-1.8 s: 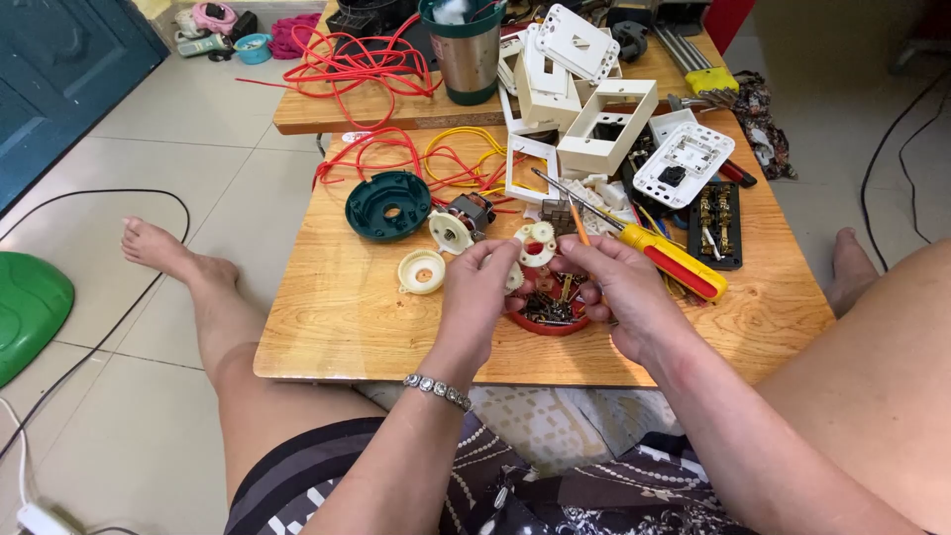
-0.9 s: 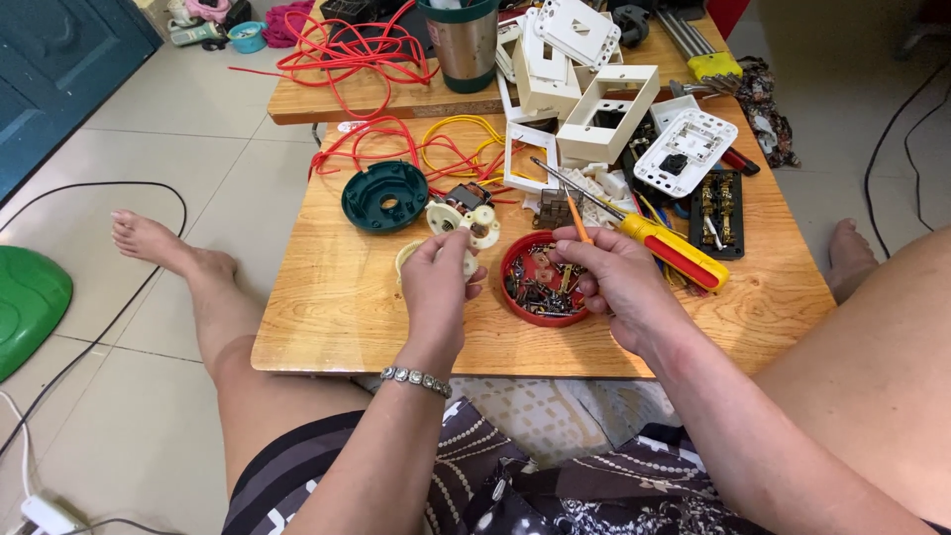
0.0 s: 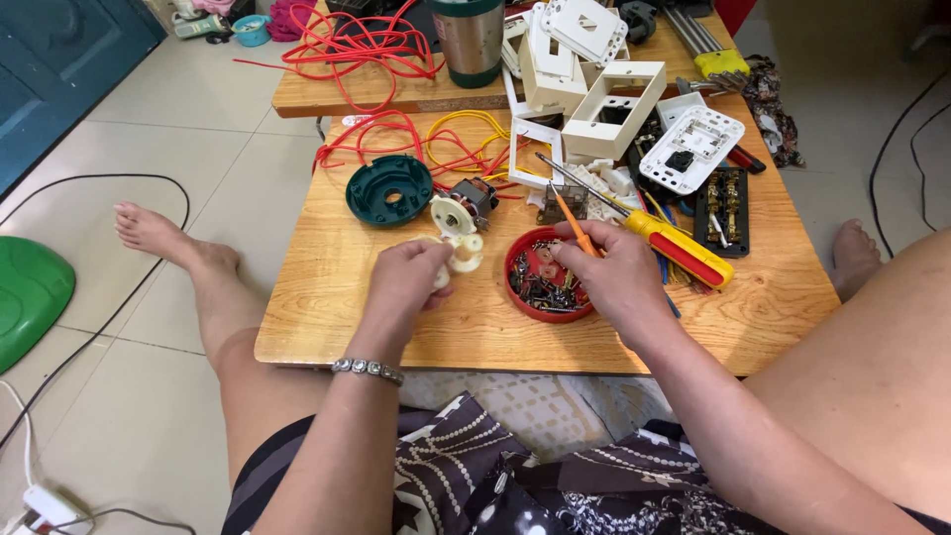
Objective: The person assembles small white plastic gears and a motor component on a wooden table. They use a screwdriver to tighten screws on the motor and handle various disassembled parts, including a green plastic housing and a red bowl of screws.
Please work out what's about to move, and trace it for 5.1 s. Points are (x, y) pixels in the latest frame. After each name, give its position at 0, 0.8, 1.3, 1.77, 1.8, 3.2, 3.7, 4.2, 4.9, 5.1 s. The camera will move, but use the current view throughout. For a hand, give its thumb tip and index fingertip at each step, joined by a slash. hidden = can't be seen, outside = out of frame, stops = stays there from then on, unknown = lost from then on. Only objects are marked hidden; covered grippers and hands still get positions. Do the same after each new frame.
small orange screwdriver: (585, 242) (580, 244) (558, 233) (576, 240) (576, 240) (578, 241) (577, 240) (579, 241) (592, 239) (597, 239)
white plastic gear carrier disc: (441, 276) (435, 266) (510, 253) (533, 259) (533, 259) (540, 262) (539, 261) (541, 260) (539, 242) (548, 242)
flat white plastic ring plate: (464, 256) (480, 282) stops
small white plastic gear: (473, 242) (489, 273) stops
left hand: (448, 251)/(449, 256) (460, 281)/(438, 270) (532, 282)/(520, 227) (526, 246)/(517, 237) (517, 243)/(513, 240) (431, 243)/(424, 239) (462, 277)/(461, 268) (484, 261)/(488, 253) (534, 251)/(522, 263) (536, 246)/(523, 255)
right hand: (558, 255)/(560, 235) (559, 257)/(552, 240) (544, 241)/(539, 251) (546, 249)/(549, 244) (546, 250)/(549, 244) (546, 252)/(548, 241) (550, 250)/(551, 241) (552, 250)/(553, 241) (552, 243)/(558, 243) (561, 240)/(569, 247)

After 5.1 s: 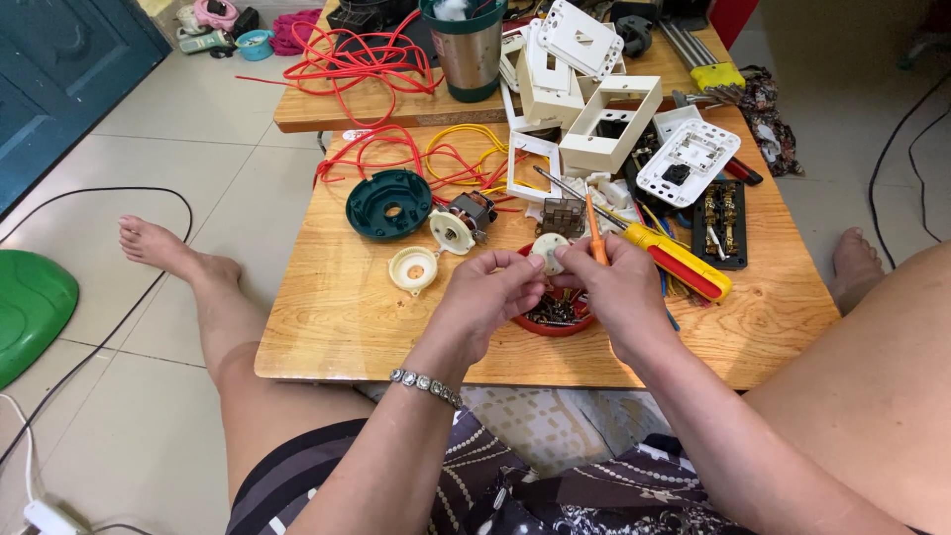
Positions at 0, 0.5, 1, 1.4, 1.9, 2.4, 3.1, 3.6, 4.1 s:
left hand: (538, 257)/(525, 265) (465, 269)/(459, 261) (457, 288)/(462, 270) (449, 286)/(458, 269) (404, 255)/(400, 254) (464, 281)/(464, 275) (475, 260)/(489, 254) (486, 265)/(487, 262) (484, 266)/(480, 266)

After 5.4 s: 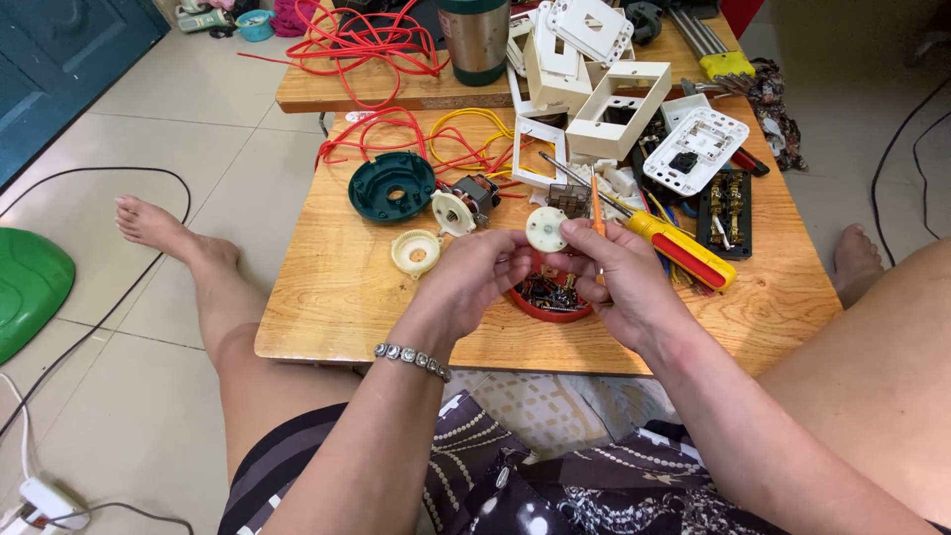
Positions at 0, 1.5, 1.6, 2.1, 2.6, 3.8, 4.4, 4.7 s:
small orange screwdriver: (599, 230) (617, 226) (620, 227) (626, 224) stops
white plastic gear carrier disc: (547, 229) (571, 227) (573, 228) (581, 225) stops
left hand: (514, 243)/(530, 237) (440, 264)/(442, 264) (462, 270)/(458, 267) (490, 288)/(492, 275) (512, 268)/(515, 262) (525, 270)/(546, 260) (541, 277)/(564, 263) (532, 271)/(555, 266)
right hand: (563, 226)/(571, 228) (584, 230)/(592, 225) (586, 229)/(595, 225) (594, 228)/(601, 224) stops

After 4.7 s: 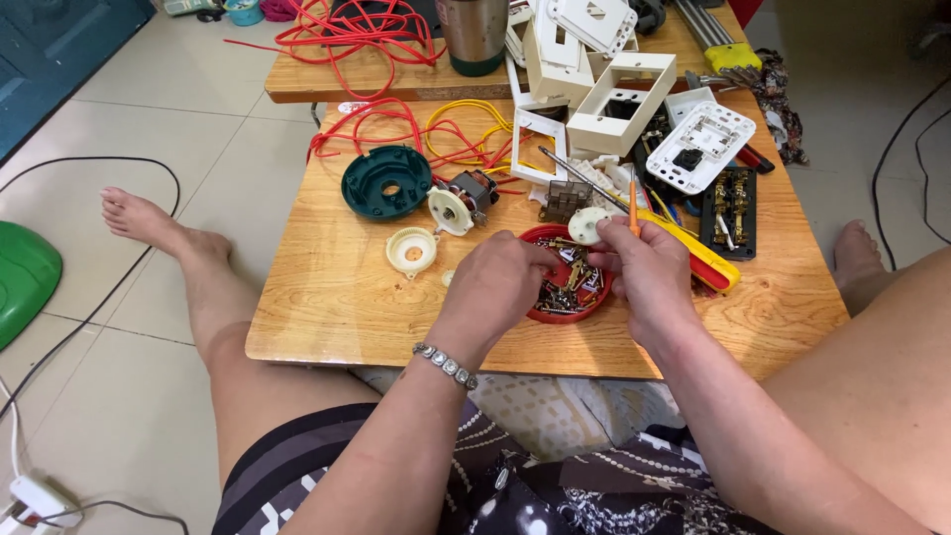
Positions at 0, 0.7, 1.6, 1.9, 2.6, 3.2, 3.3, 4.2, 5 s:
small orange screwdriver: (635, 226) (633, 225) (633, 225) (633, 224) (632, 224) (633, 223) (632, 223) (629, 223) (532, 218)
white plastic gear carrier disc: (590, 226) (588, 225) (588, 226) (588, 225) (587, 224) (586, 224) (587, 224) (585, 225) (498, 228)
left hand: (533, 270)/(557, 265) (537, 277)/(564, 278) (505, 265)/(530, 273) (514, 277)/(540, 287) (500, 266)/(527, 272) (504, 276)/(536, 284) (488, 263)/(516, 258) (494, 273)/(498, 251) (480, 280)/(470, 263)
right hand: (603, 228)/(605, 223) (601, 227)/(605, 223) (603, 228)/(606, 225) (602, 227)/(605, 224) (602, 227)/(605, 222) (603, 227)/(605, 223) (601, 228)/(603, 223) (598, 227)/(601, 225) (508, 233)/(512, 220)

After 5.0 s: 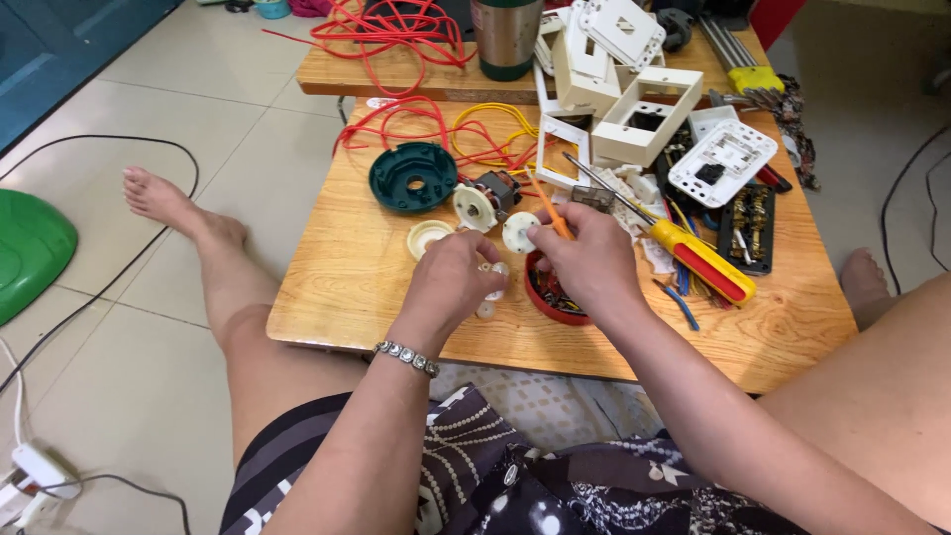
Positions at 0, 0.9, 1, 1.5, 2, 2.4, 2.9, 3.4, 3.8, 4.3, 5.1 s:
small orange screwdriver: (559, 224) (540, 237) (539, 248) (527, 268) (524, 268) (526, 265) (553, 245) (573, 230) (575, 231) stops
white plastic gear carrier disc: (522, 232) (489, 249) stops
small white plastic gear: (499, 269) (499, 269) (499, 269) (501, 274) (503, 279) (505, 282) (515, 258) (537, 242) stops
left hand: (503, 282)/(494, 265) (476, 290)/(469, 272) (478, 293)/(470, 276) (504, 294)/(496, 277) (504, 299)/(498, 278) (499, 304)/(498, 271) (507, 278)/(509, 259) (471, 265)/(469, 261) (477, 243)/(491, 233) (454, 243)/(480, 235) (488, 244)/(505, 239)
right hand: (534, 237)/(538, 225) (523, 250)/(523, 239) (522, 263)/(520, 254) (513, 284)/(506, 270) (513, 284)/(512, 276) (513, 279)/(514, 276) (523, 253)/(523, 256) (547, 238)/(547, 244) (548, 239)/(551, 245) (555, 240)/(554, 244) (556, 242)/(555, 249)

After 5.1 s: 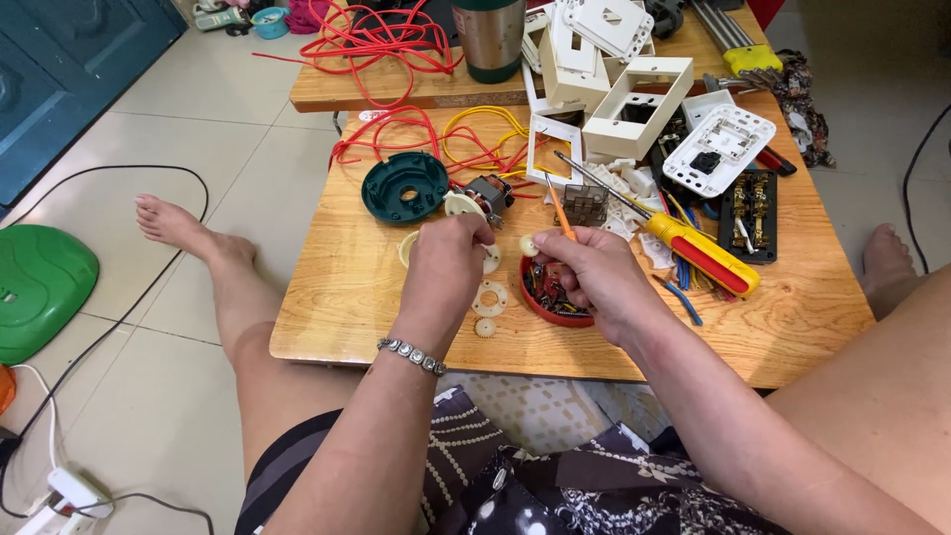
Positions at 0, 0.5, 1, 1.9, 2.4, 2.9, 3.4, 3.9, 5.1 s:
small orange screwdriver: (568, 230) (531, 253) (486, 287) (477, 293) (458, 291) (488, 269) (456, 264) (449, 276) (442, 266)
white plastic gear carrier disc: (489, 257) (489, 257) (489, 257) (489, 257) (489, 257) (481, 255) (454, 245) (440, 248) (432, 229)
flat white plastic ring plate: (489, 297) (489, 297) (489, 297) (452, 280) (437, 272) (430, 276) (430, 276) (417, 278) (410, 263)
cream round gear housing: (410, 250) (410, 250) (410, 250) (410, 250) (388, 237) (379, 259) (388, 258) (389, 257) (384, 245)
small white plastic gear: (529, 245) (493, 272) (386, 300) (396, 298) (407, 299) (402, 299) (402, 299) (400, 295) hidden
small white plastic gear: (484, 327) (484, 327) (484, 327) (437, 301) (429, 295) (420, 297) (420, 297) hidden hidden
small white plastic gear: (451, 279) (451, 279) (451, 279) (428, 265) (404, 260) (404, 260) (404, 260) (404, 260) hidden
left hand: (475, 249)/(492, 242) (504, 289)/(497, 257) (406, 318)/(387, 287) (426, 298)/(380, 251) (442, 293)/(383, 244) (440, 302)/(355, 261) (442, 300)/(373, 242) (433, 287)/(367, 243) (430, 265)/(405, 233)
right hand: (542, 242)/(543, 249) (506, 268)/(506, 271) (478, 309)/(483, 315) (470, 319)/(468, 292) (453, 314)/(448, 279) (481, 291)/(505, 260) (446, 286)/(472, 250) (436, 298)/(459, 264) (434, 287)/(448, 241)

